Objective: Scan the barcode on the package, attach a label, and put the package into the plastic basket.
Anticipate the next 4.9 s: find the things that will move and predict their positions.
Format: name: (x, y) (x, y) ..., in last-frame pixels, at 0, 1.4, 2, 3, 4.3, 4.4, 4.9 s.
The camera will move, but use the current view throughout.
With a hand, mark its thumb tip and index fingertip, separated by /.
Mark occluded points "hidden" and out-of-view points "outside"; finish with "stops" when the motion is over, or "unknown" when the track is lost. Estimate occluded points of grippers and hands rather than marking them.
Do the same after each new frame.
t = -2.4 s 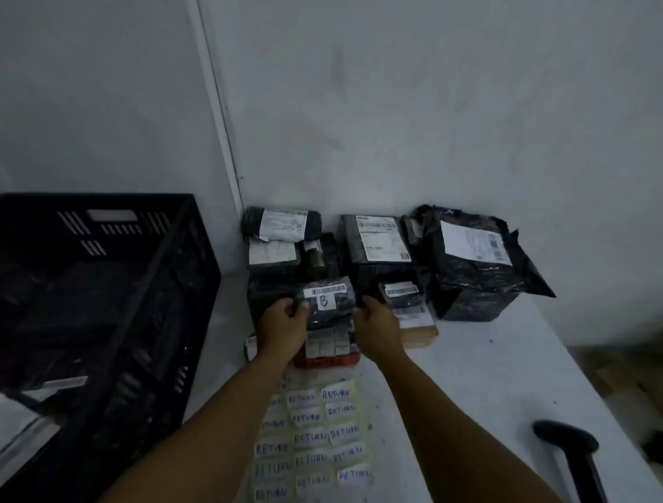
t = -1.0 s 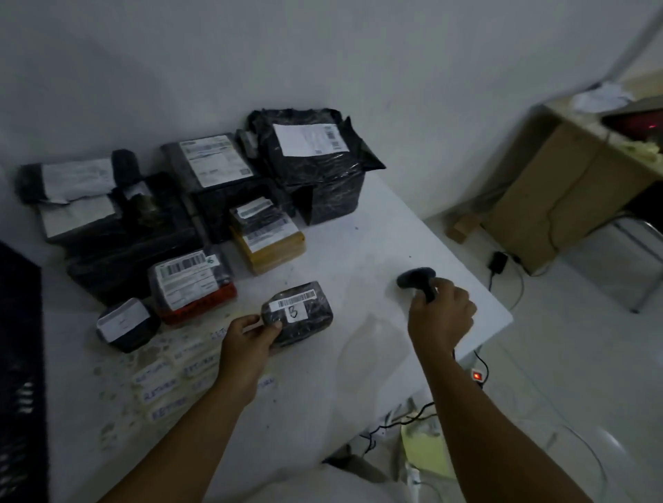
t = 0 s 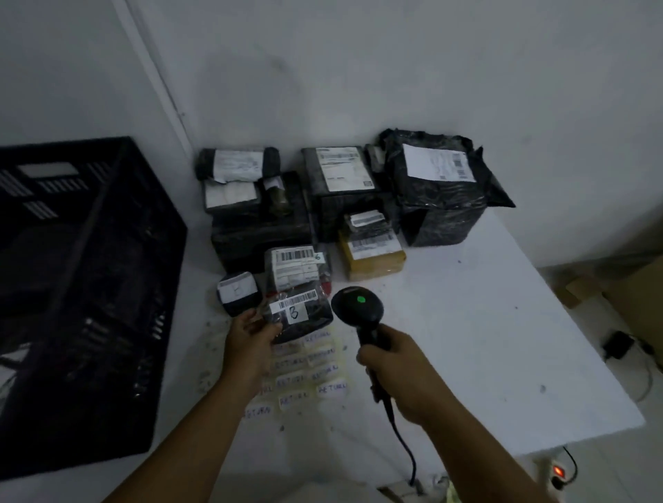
small black wrapped rectangular package: (297, 312) (258, 326) (251, 334) (225, 339) stops
black handheld barcode scanner: (362, 319) (391, 341) (399, 342) stops
white RETURN label: (321, 353) (321, 353) (321, 353) (321, 353) (270, 343) (253, 351) (232, 341)
left hand: (277, 324)/(260, 307) (243, 345)/(239, 323) (229, 347)/(216, 341) (298, 348)/(299, 320) (247, 339)/(252, 327) (238, 337)/(236, 337) (220, 344)/(220, 346)
right hand: (358, 357)/(354, 349) (385, 357)/(397, 352) (391, 349)/(418, 343) (329, 327)/(328, 331) (285, 344)/(291, 344) (266, 350)/(272, 349) (243, 329)/(244, 335)

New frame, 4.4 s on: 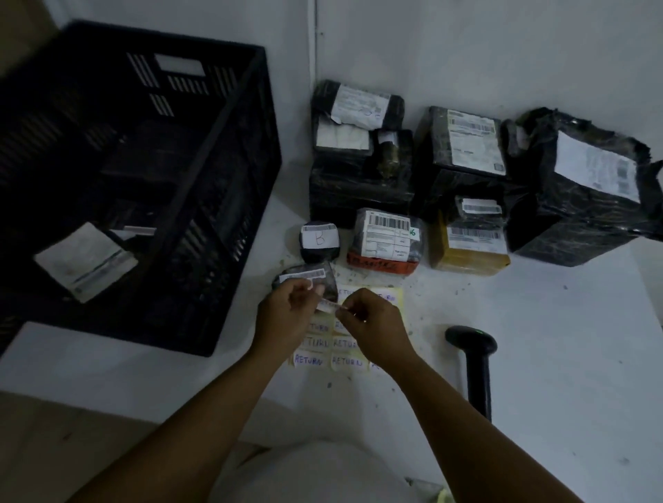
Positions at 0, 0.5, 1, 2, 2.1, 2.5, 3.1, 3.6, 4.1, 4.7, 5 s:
small black wrapped rectangular package: (305, 282) (305, 282) (304, 286) (306, 279) (310, 265) (277, 151) (88, 147) (137, 202) (143, 213) (129, 214) (129, 214)
white RETURN label: (327, 306) (307, 288) (308, 290) (310, 282) (314, 267) (284, 161) (88, 148) (135, 208) (138, 220) (125, 216) (125, 216)
left hand: (318, 288)/(314, 286) (295, 287)/(294, 289) (290, 287)/(278, 282) (288, 281)/(281, 266) (295, 263)/(289, 257) (253, 157)/(218, 115) (47, 137)/(29, 118) (106, 191)/(104, 192) (113, 200)/(114, 198) (211, 81)/(216, 88) (329, 187)/(333, 191)
right hand: (339, 309)/(345, 311) (319, 280)/(318, 286) (328, 277)/(336, 272) (332, 270)/(332, 273) (338, 258)/(339, 256) (326, 152)/(327, 144) (114, 90)/(128, 97) (122, 135)/(143, 145) (118, 118)/(135, 130) (286, 117)/(286, 132) (395, 202)/(390, 208)

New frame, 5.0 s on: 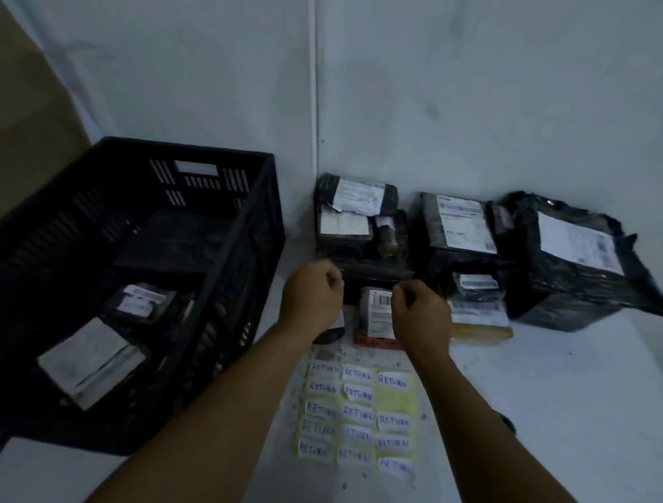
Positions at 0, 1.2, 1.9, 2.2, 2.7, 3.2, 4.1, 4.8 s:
grey and red package: (379, 317) (394, 335) (395, 336) (395, 336) (394, 335) (390, 331) (390, 319) (387, 317)
black handheld barcode scanner: (506, 424) hidden (463, 412) (439, 388) (433, 397) (464, 399) (466, 399) (479, 408)
left hand: (337, 277)/(342, 282) (381, 341)/(355, 299) (377, 352)/(366, 301) (373, 356)/(366, 303) (374, 358)/(365, 304) (374, 348)/(359, 307) (368, 325)/(359, 306) (390, 445)/(386, 394)
right hand: (400, 287)/(395, 292) (465, 388)/(495, 373) (451, 427)/(457, 440) (425, 414)/(432, 426) (419, 421)/(428, 441) (456, 420)/(472, 416) (447, 408)/(466, 392) (413, 416)/(412, 422)

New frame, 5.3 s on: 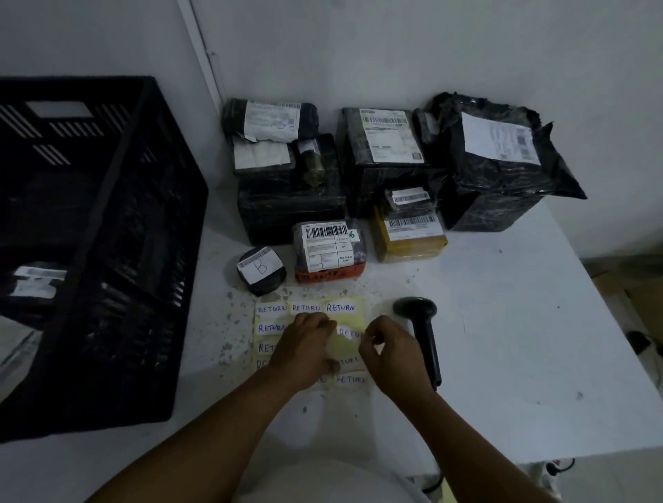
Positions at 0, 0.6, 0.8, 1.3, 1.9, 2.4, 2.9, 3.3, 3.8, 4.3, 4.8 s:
grey and red package: (329, 250) (329, 250) (329, 250) (327, 249) (331, 245) (245, 155) outside (24, 249) (109, 273) (74, 269) (74, 269)
white RETURN label: (350, 333) (328, 246) (326, 240) (329, 243) (330, 243) (235, 158) outside (16, 253) (116, 272) (93, 270) hidden
left hand: (340, 363)/(333, 318) (319, 245)/(317, 238) (320, 240)/(314, 232) (312, 240)/(303, 235) (314, 234)/(300, 229) (205, 144)/(197, 138) outside (7, 253)/(12, 269) (100, 277)/(88, 307) (75, 229)/(58, 246) (188, 193)/(179, 197)
right hand: (364, 338)/(370, 340) (336, 246)/(340, 243) (335, 231)/(339, 235) (351, 230)/(358, 233) (352, 232)/(359, 244) (280, 150)/(302, 140) outside/(22, 122) (45, 221)/(75, 215) (120, 241)/(121, 232) (15, 165)/(20, 160) (273, 205)/(270, 208)

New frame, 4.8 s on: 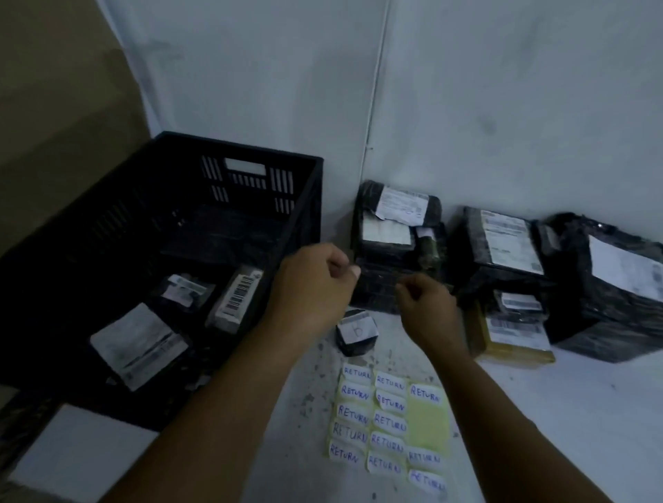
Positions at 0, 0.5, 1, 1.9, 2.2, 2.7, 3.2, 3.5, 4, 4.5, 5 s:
small round black package: (356, 332) (358, 330) (402, 336) (424, 367) (414, 355) (406, 350) (402, 346) (401, 346) (395, 344) (395, 350) (392, 357)
black handheld barcode scanner: (519, 429) (519, 429) (519, 429) (503, 430) (478, 406) (471, 403) (473, 407) (472, 406) (482, 406) (501, 427) (504, 433)
left hand: (355, 265)/(348, 268) (346, 323)/(332, 321) (394, 335)/(387, 324) (409, 367)/(408, 348) (403, 361)/(392, 337) (396, 357)/(391, 336) (392, 354)/(389, 336) (391, 352)/(386, 335) (382, 348)/(373, 334) (381, 350)/(379, 341) (379, 354)/(374, 350)
right hand: (400, 283)/(395, 285) (379, 332)/(378, 326) (422, 347)/(428, 335) (493, 444)/(497, 459) (463, 433)/(471, 449) (456, 431)/(466, 447) (458, 434)/(465, 447) (459, 436)/(465, 448) (473, 429)/(490, 425) (499, 440)/(511, 450) (453, 428)/(459, 417)

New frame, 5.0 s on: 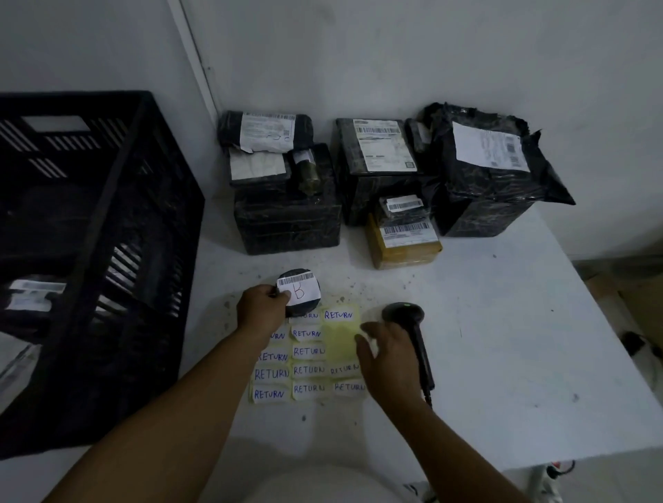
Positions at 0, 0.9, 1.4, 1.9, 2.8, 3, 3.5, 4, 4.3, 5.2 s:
small round black package: (298, 291) (295, 291) (295, 291) (295, 291) (295, 291) (295, 291) (294, 291) (295, 286) (278, 250) (0, 262)
white RETURN label: (307, 333) (334, 321) (349, 313) (312, 313) (297, 289) (295, 292) (294, 295) (298, 290) (281, 253) (4, 266)
left hand: (286, 293)/(282, 291) (284, 355)/(279, 331) (283, 352)/(278, 328) (303, 311)/(308, 310) (287, 287)/(290, 288) (284, 293)/(290, 293) (278, 286)/(277, 284) (281, 283)/(279, 278) (258, 245)/(253, 242) outside
right hand: (358, 336)/(364, 325) (305, 325)/(307, 337) (350, 308)/(349, 314) (318, 315)/(318, 317) (307, 281)/(308, 280) (305, 284)/(308, 284) (302, 279)/(306, 280) (315, 277)/(312, 271) (303, 238)/(295, 235) outside

